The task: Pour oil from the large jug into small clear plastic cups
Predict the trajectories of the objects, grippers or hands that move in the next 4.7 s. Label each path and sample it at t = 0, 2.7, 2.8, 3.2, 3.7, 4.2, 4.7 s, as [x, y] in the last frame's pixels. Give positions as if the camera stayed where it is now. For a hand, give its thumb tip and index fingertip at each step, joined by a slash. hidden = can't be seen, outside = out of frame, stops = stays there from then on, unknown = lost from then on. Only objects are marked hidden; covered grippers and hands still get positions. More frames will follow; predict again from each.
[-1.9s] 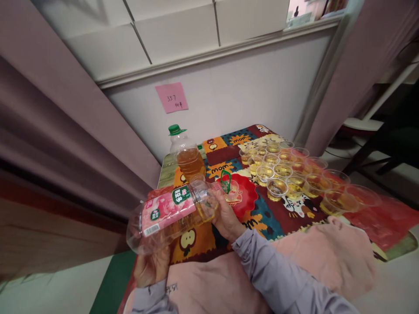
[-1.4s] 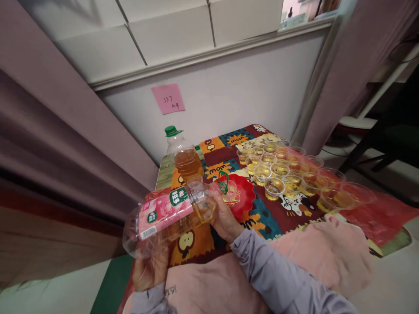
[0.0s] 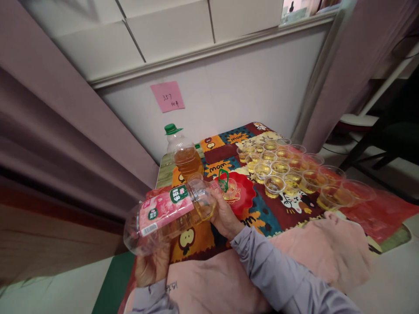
right hand: [213, 188]/[206, 192] [214, 187]/[204, 192] [214, 188]/[205, 192] [210, 191]/[204, 192] [199, 199]/[202, 191] [180, 208]/[184, 194] [219, 192]/[223, 173]

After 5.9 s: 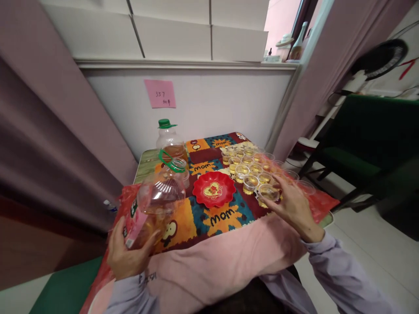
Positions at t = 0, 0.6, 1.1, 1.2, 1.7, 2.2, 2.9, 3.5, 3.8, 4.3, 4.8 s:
large clear oil jug with pink label: [154, 203] [153, 205] [155, 206] [155, 205] [156, 204] [157, 206] [160, 204] stops
small clear plastic cup: hidden hidden hidden hidden hidden [185, 173] [213, 188] [208, 189] stops
left hand: [157, 225]/[123, 216] [155, 225]/[122, 215] [155, 230]/[122, 220] [155, 230]/[121, 221] [157, 232]/[123, 223] [157, 232]/[122, 223] [160, 230]/[125, 221] [160, 229]/[125, 220] [160, 230]/[125, 220] [161, 231]/[123, 222] [164, 231]/[127, 222]
right hand: [262, 196]/[270, 175] [271, 196]/[276, 184] [228, 195]/[226, 186] [206, 189]/[202, 183] [180, 185]/[177, 184] [185, 174]/[184, 176] [216, 190]/[213, 182] [224, 197]/[227, 189] [228, 193]/[229, 185] [228, 193]/[230, 186] [228, 194]/[230, 189]

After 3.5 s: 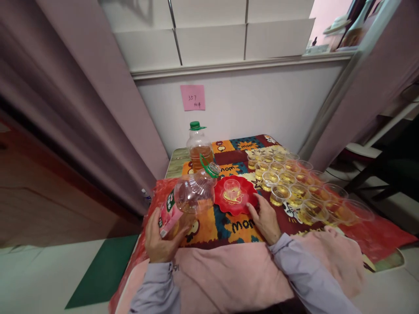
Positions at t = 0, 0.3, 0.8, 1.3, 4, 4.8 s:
large clear oil jug with pink label: [187, 199] [187, 199] [189, 201] [188, 201] [181, 202] [179, 203]
right hand: [249, 202]/[251, 194] [252, 199]/[254, 190] [253, 199]/[255, 191] [253, 200]/[255, 194] [214, 189]/[210, 186] [216, 187]/[209, 186]

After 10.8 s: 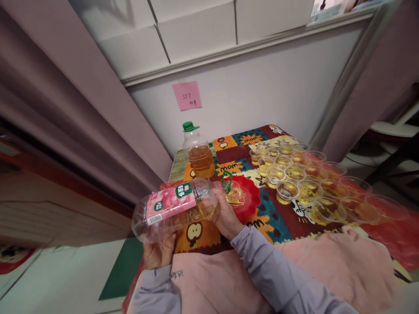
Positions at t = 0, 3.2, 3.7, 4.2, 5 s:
left hand: [143, 234]/[153, 206] [145, 229]/[152, 209] [146, 232]/[153, 208] [147, 229]/[151, 208] [158, 241]/[153, 218]
right hand: [216, 188]/[208, 189] [217, 188]/[210, 189] [217, 188]/[210, 189] [218, 188]/[208, 190] [195, 203]/[202, 190]

